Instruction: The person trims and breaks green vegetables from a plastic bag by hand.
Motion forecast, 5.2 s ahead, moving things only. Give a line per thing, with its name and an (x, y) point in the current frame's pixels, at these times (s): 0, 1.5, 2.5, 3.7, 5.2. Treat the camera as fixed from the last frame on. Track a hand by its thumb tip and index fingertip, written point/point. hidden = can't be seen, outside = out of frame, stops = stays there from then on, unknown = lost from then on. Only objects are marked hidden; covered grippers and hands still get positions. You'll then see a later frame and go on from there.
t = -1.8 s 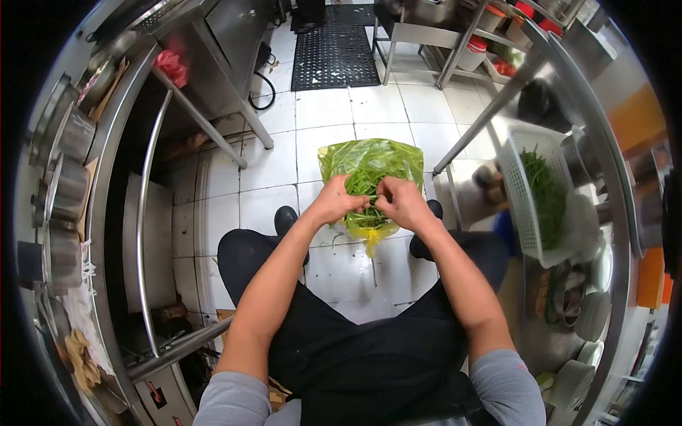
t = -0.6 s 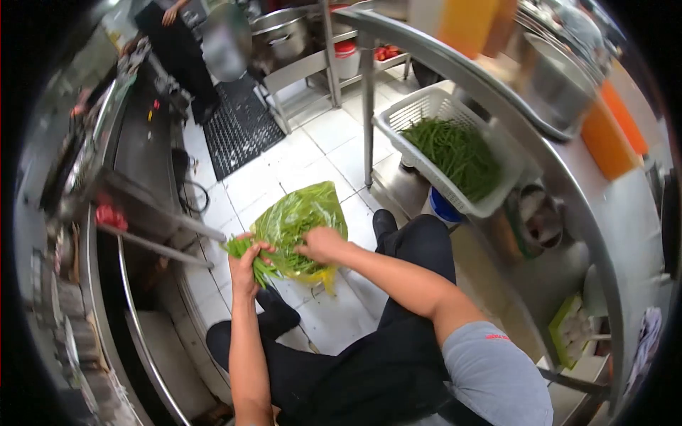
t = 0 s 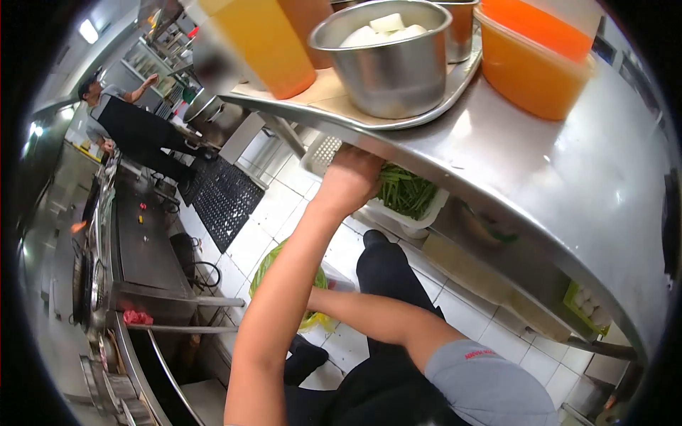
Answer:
bunch of green beans: hidden hidden (284, 308) (269, 306) (279, 312)
left hand: (378, 181)/(378, 156) (332, 344)/(326, 324) (287, 305)/(286, 300) (271, 302)/(274, 298) (276, 312)/(278, 311)
right hand: (277, 307)/(265, 298) (326, 305)/(326, 303) (283, 303)/(286, 302) (293, 299)/(300, 296) (279, 303)/(278, 299)

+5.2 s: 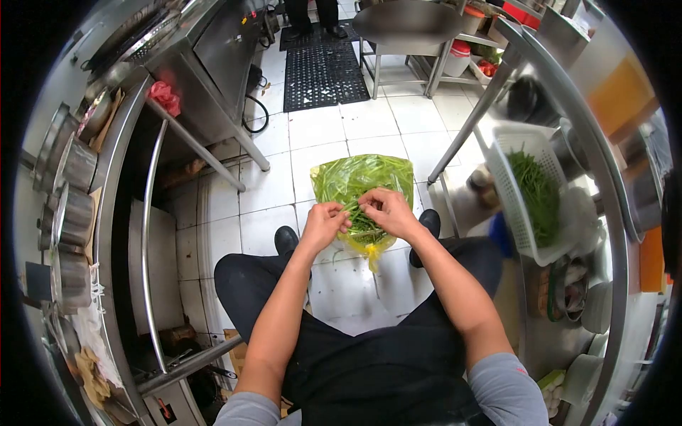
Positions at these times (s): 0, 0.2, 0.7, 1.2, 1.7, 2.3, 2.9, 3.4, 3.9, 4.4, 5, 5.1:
bunch of green beans: (347, 215) (351, 214) (337, 208) (335, 206) (336, 209) (347, 224) (333, 210) (346, 217) (328, 208) (322, 204) (345, 211) (347, 212)
left hand: (347, 213)/(346, 213) (350, 216)/(350, 217) (332, 193)/(335, 194) (335, 193)/(336, 192) (336, 196)/(338, 194) (340, 231)/(346, 223) (342, 209)/(337, 207) (352, 217)/(347, 214) (326, 193)/(330, 204) (324, 190)/(329, 200) (353, 213)/(351, 202) (355, 212)/(352, 205)
right hand: (366, 209)/(365, 203) (363, 212)/(365, 208) (359, 217)/(356, 217) (366, 205)/(365, 206) (355, 218)/(357, 217) (358, 223)/(353, 220) (367, 206)/(365, 199) (369, 211)/(369, 207) (357, 217)/(355, 215) (375, 205)/(376, 198) (370, 211)/(375, 209) (368, 211)/(373, 209)

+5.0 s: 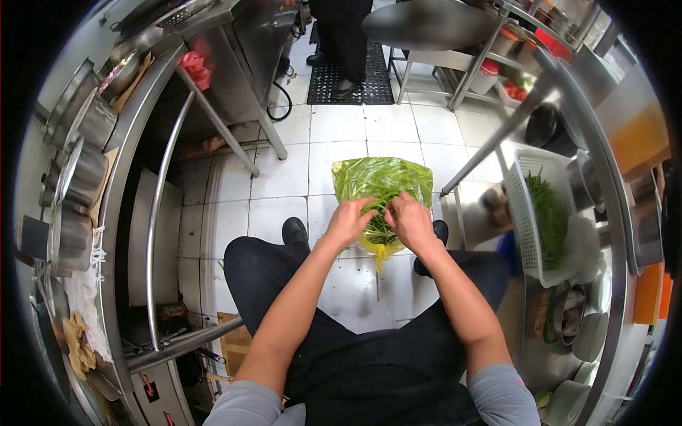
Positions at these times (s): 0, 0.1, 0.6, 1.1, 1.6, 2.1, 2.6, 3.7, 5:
bunch of green beans: (364, 210) (367, 211) (363, 208) (347, 198) (339, 191) (366, 211) (346, 197) (376, 223) (357, 205)
left hand: (373, 212)/(372, 201) (375, 211)/(371, 205) (364, 192)/(366, 206) (348, 183)/(353, 193) (344, 185)/(350, 192) (375, 211)/(370, 212) (354, 188)/(356, 198) (380, 230)/(375, 222) (359, 192)/(365, 199)
right hand: (390, 213)/(394, 212) (388, 213)/(393, 211) (381, 219)/(377, 213) (390, 202)/(391, 203) (374, 216)/(375, 213) (387, 211)/(390, 206) (373, 227)/(371, 226) (391, 225)/(392, 226) (381, 223)/(374, 218)

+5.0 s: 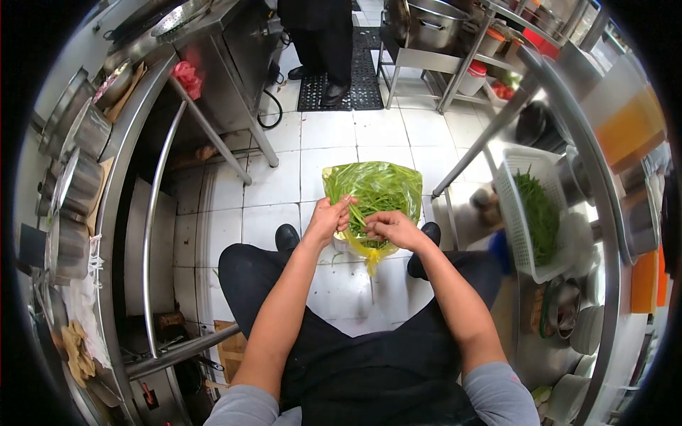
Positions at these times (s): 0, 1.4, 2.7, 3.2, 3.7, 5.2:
left hand: (349, 197)/(355, 203) (340, 187)/(344, 195) (362, 214)/(357, 220) (346, 199)/(350, 202) (347, 196)/(351, 201) (360, 225)/(360, 233)

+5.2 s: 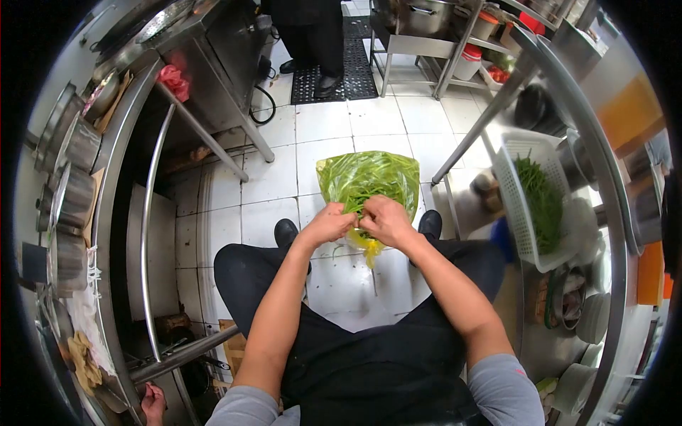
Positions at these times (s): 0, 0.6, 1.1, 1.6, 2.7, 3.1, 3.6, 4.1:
bunch of green beans: (351, 210) (340, 216) (351, 210) (345, 207) (349, 193) (361, 210) (356, 207) (342, 201)
left hand: (355, 218)/(356, 226) (344, 234)/(345, 225) (366, 211)/(364, 208) (357, 205)/(356, 206) (359, 191)/(347, 180) (359, 218)/(366, 198) (361, 208)/(356, 201) (349, 190)/(349, 201)
right hand: (365, 219)/(368, 218) (368, 217)/(369, 213) (381, 193)/(378, 194) (381, 197)/(382, 197) (370, 212)/(372, 208) (382, 209)/(385, 208) (382, 195)/(385, 191) (366, 214)/(362, 212)

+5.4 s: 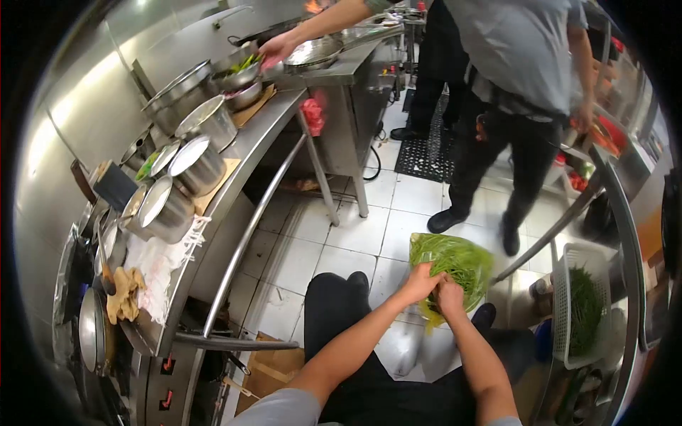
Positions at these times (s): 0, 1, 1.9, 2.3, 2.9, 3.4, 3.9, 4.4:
bunch of green beans: (435, 273) (433, 276) (417, 262) (441, 282) (436, 282) (422, 268) (420, 263) (434, 282)
left hand: (443, 273)/(439, 269) (444, 282)/(442, 278) (423, 253)/(423, 266) (442, 287)/(443, 274) (436, 289)/(439, 279) (430, 260)/(430, 268) (431, 259)/(429, 267) (442, 280)/(438, 278)
right hand: (435, 286)/(438, 279) (462, 275)/(464, 277) (447, 290)/(448, 283) (455, 286)/(455, 280) (456, 276)/(459, 279) (441, 283)/(439, 276) (446, 294)/(449, 296) (444, 286)/(447, 287)

